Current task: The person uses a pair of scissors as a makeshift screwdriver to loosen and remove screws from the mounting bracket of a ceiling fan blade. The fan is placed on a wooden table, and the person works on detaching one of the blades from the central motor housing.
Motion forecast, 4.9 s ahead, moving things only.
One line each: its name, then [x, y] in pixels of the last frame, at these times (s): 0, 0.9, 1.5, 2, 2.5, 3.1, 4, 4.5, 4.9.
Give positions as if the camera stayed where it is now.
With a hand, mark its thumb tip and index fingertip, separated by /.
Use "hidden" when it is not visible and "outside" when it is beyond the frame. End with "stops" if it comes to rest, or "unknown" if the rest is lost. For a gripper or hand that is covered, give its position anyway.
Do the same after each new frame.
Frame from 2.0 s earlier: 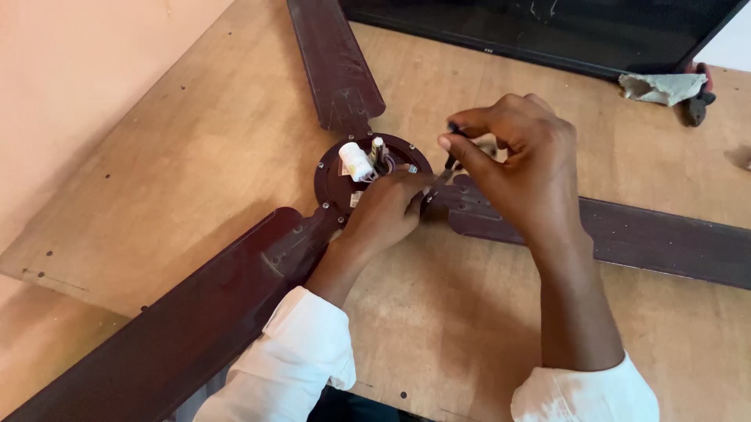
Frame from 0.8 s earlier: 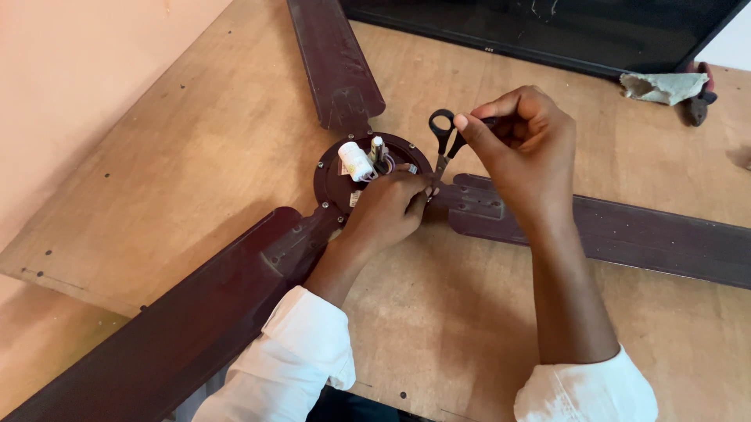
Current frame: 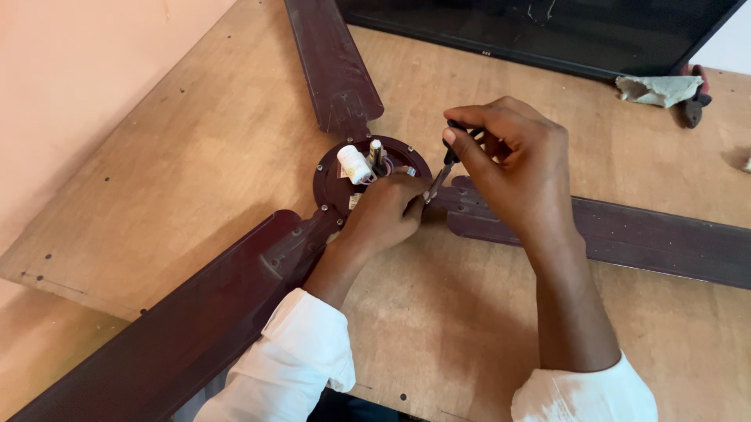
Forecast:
black-handled scissors: [449, 162] [450, 154] [437, 162] [451, 159] [444, 166] [454, 163] [438, 163] [434, 158] [446, 169]
right hand: [450, 132]/[453, 113] [463, 116]/[459, 102] [451, 129]/[465, 125] [456, 123]/[473, 120] [441, 138]/[445, 122] [461, 122]/[459, 110] [448, 126]/[469, 130] [435, 145]/[427, 127] [433, 149]/[444, 130]

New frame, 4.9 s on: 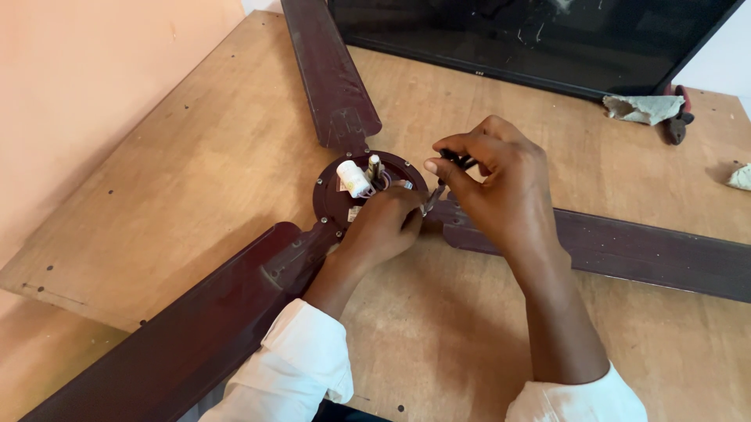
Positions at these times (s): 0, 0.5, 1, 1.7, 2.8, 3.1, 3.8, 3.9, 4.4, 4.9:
right hand: [430, 162]/[441, 144] [467, 133]/[449, 135] [453, 144]/[460, 129] [440, 160]/[431, 139] [442, 151]/[438, 137] [431, 160]/[423, 143] [435, 149]/[433, 141] [435, 156]/[429, 138] [433, 163]/[425, 148] [437, 166]/[426, 147]

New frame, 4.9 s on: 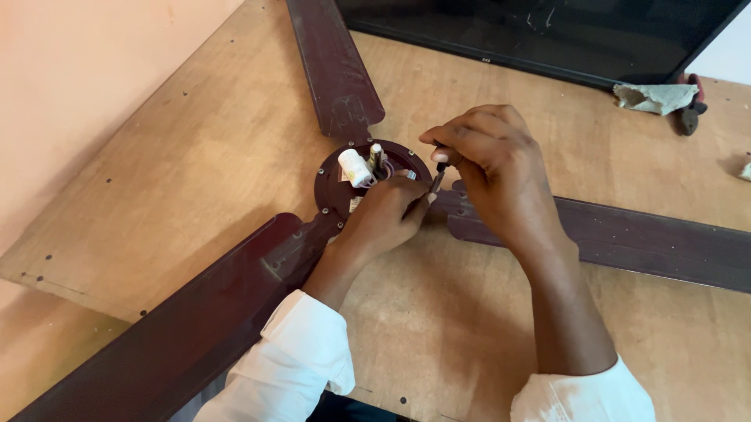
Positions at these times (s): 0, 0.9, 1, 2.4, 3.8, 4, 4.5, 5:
left hand: [430, 200]/[424, 204] [426, 205]/[430, 200] [424, 206]/[429, 202] [417, 205]/[425, 204] [411, 209]/[434, 194] [409, 206]/[432, 195] [413, 204]/[433, 189] [425, 205]/[428, 196]
right hand: [442, 154]/[430, 135] [436, 145]/[441, 126] [441, 142]/[445, 126] [445, 137]/[428, 122] [448, 121]/[445, 130] [432, 135]/[430, 138] [438, 168]/[461, 154] [444, 147]/[446, 125]

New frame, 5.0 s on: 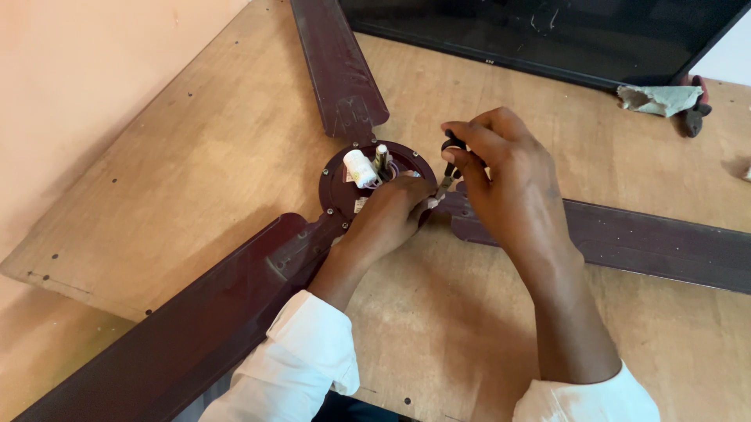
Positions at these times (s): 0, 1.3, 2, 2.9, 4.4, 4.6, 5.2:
right hand: [449, 149]/[450, 127] [441, 140]/[455, 121] [447, 134]/[456, 114] [454, 135]/[449, 105] [447, 152]/[454, 133] [481, 131]/[463, 110] [487, 150]/[447, 133]

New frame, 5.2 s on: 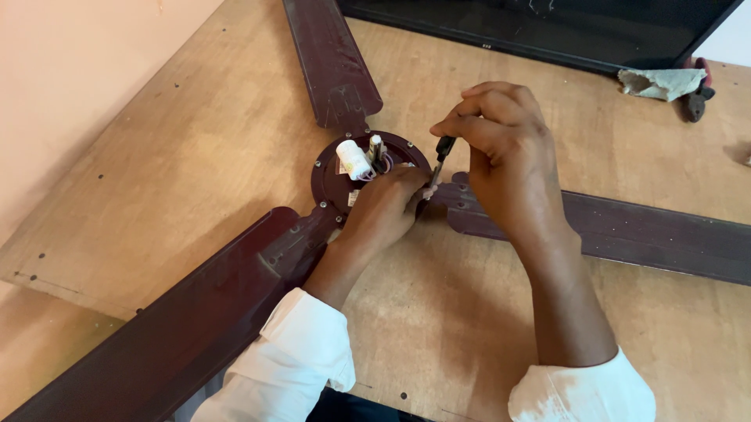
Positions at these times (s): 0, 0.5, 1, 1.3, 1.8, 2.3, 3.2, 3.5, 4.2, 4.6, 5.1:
right hand: [484, 140]/[442, 122] [451, 128]/[450, 117] [475, 122]/[460, 84] [475, 136]/[440, 115] [443, 150]/[444, 118] [460, 139]/[451, 124] [489, 132]/[445, 116] [477, 126]/[454, 121] [450, 115]/[459, 97] [467, 125]/[460, 87] [490, 120]/[468, 118]

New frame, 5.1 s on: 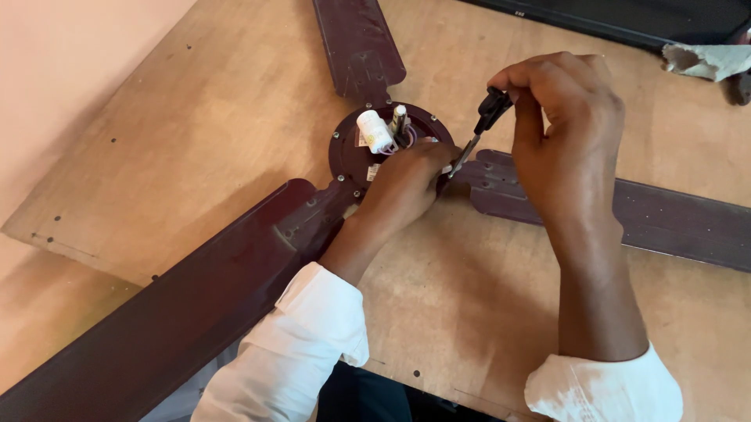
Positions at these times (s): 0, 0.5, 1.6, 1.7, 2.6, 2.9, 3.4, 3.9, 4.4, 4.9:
right hand: [529, 88]/[506, 86] [483, 95]/[501, 93] [532, 97]/[512, 78] [534, 90]/[507, 70] [546, 89]/[508, 84] [515, 99]/[508, 82] [516, 100]/[490, 61] [517, 113]/[471, 90] [483, 89]/[485, 75] [549, 109]/[498, 72]

